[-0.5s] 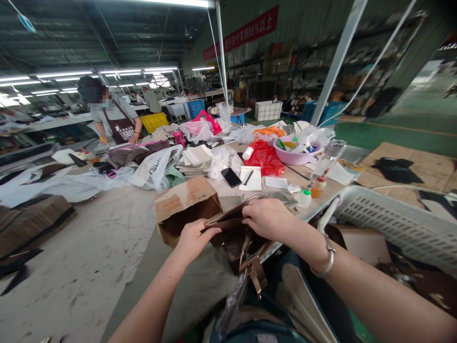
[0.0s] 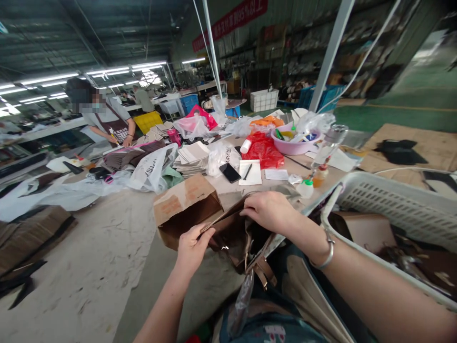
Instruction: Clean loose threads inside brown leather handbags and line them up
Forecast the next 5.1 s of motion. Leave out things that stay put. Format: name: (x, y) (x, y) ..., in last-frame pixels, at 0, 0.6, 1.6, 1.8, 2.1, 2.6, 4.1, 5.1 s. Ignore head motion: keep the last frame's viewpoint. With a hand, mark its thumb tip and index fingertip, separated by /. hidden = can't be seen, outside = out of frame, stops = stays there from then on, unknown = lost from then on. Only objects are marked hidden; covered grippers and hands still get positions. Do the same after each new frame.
brown leather handbag: (239, 240) (237, 237) (242, 234) (244, 233) (245, 233) (245, 233) (249, 230) (249, 229)
left hand: (213, 229)/(214, 224) (211, 223)/(212, 222) (214, 221)/(214, 216) (220, 222)/(218, 207) (220, 215)/(219, 210) (219, 214)/(218, 212) (231, 203)/(226, 211) (246, 193)/(242, 197)
right hand: (244, 210)/(251, 211) (241, 204)/(248, 205) (240, 200)/(246, 200) (242, 198)/(247, 200) (243, 199)/(248, 200) (244, 199)/(248, 199) (256, 191)/(259, 186) (254, 191)/(258, 191)

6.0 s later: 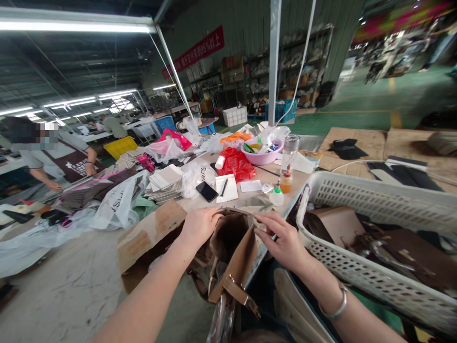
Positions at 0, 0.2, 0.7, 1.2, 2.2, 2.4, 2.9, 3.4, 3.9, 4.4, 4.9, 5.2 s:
brown leather handbag: (226, 255) (226, 255) (225, 256) (227, 257) (203, 244) (217, 243) (213, 248) (217, 263) (228, 275) (225, 267) stops
left hand: (221, 214)/(222, 212) (221, 213)/(220, 214) (221, 211)/(218, 218) (220, 213)/(226, 207) (195, 205)/(193, 212) (180, 223)/(178, 232) (181, 229)/(178, 245) (180, 260)/(171, 278) (227, 264)/(214, 249) (214, 225)/(210, 231) stops
right hand: (260, 231)/(254, 218) (264, 236)/(257, 224) (265, 243)/(258, 233) (264, 268)/(256, 257) (254, 253)/(242, 237) (261, 216)/(253, 213) (243, 242)/(238, 227) (241, 226)/(239, 227) (240, 227)/(243, 232) (240, 227)/(246, 233) (239, 226)/(238, 220) (231, 232)/(228, 223)

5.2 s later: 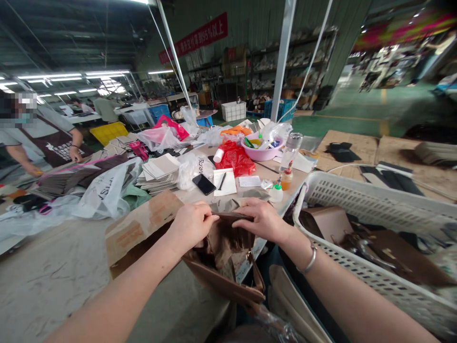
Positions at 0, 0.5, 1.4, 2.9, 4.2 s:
left hand: (217, 216)/(210, 222) (218, 218)/(211, 224) (216, 212)/(209, 218) (212, 234)/(204, 219) (203, 207)/(201, 212)
right hand: (235, 225)/(232, 215) (234, 218)/(230, 216) (234, 219)/(234, 216) (222, 210)/(227, 211) (225, 216)/(225, 213)

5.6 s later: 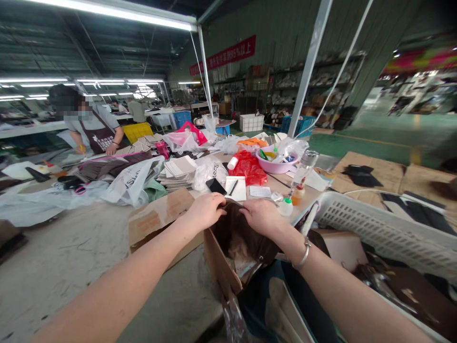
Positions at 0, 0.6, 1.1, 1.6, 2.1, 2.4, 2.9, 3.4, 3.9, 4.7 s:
brown leather handbag: (239, 248) (235, 245) (234, 243) (230, 242) (228, 251) stops
left hand: (224, 211)/(224, 208) (220, 205)/(219, 208) (219, 205)/(218, 207) (204, 219)/(206, 208) (212, 216)/(215, 203) (210, 213)/(214, 202) (217, 211)/(218, 205) (221, 208)/(221, 201) (218, 203)/(216, 206) (219, 204)/(217, 203)
right hand: (242, 210)/(245, 213) (234, 212)/(236, 209) (226, 205)/(230, 209) (226, 207)/(231, 211) (227, 206)/(231, 210) (227, 204)/(232, 209) (229, 203)/(233, 208) (228, 202)/(233, 207) (226, 203)/(233, 208) (227, 201)/(229, 204)

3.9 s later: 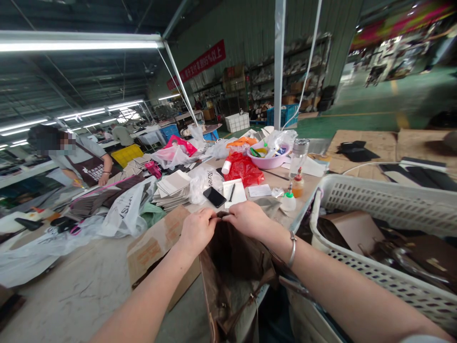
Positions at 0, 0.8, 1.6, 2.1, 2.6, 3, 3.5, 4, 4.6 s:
brown leather handbag: (234, 274) (233, 271) (232, 272) (230, 276) (228, 272) (224, 273) (224, 271) (229, 275) (232, 270)
left hand: (216, 218)/(215, 221) (216, 218)/(214, 217) (218, 220)/(215, 227) (219, 225)/(216, 226) (207, 228)/(206, 235) (206, 229)/(208, 236) (208, 231)/(210, 231) (205, 229)/(207, 231) (205, 227)/(208, 230)
right hand: (224, 216)/(232, 220) (225, 213)/(227, 216) (223, 214)/(228, 217) (219, 216)/(217, 216) stops

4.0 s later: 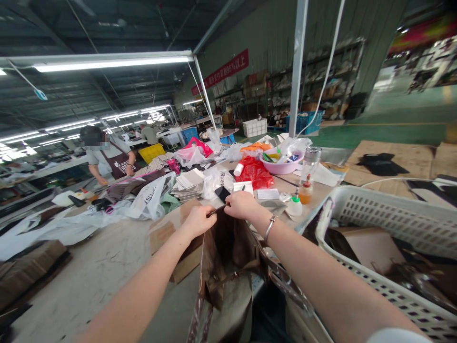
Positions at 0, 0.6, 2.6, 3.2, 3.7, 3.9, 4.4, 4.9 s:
brown leather handbag: (230, 255) (233, 252) (243, 243) (211, 267) (193, 265) (187, 259) (208, 279) (207, 254)
left hand: (214, 215)/(216, 218) (214, 214)/(217, 217) (209, 226)/(209, 224) (210, 307)/(192, 259) (176, 289)/(180, 248) (176, 273)/(180, 248) (181, 267)/(197, 245) (197, 249)/(199, 235)
right hand: (229, 206)/(229, 207) (226, 207)/(227, 208) (277, 292)/(271, 284) (236, 316)/(230, 278) outside/(199, 302) outside/(190, 298) (213, 241)/(202, 239) (217, 232)/(219, 231)

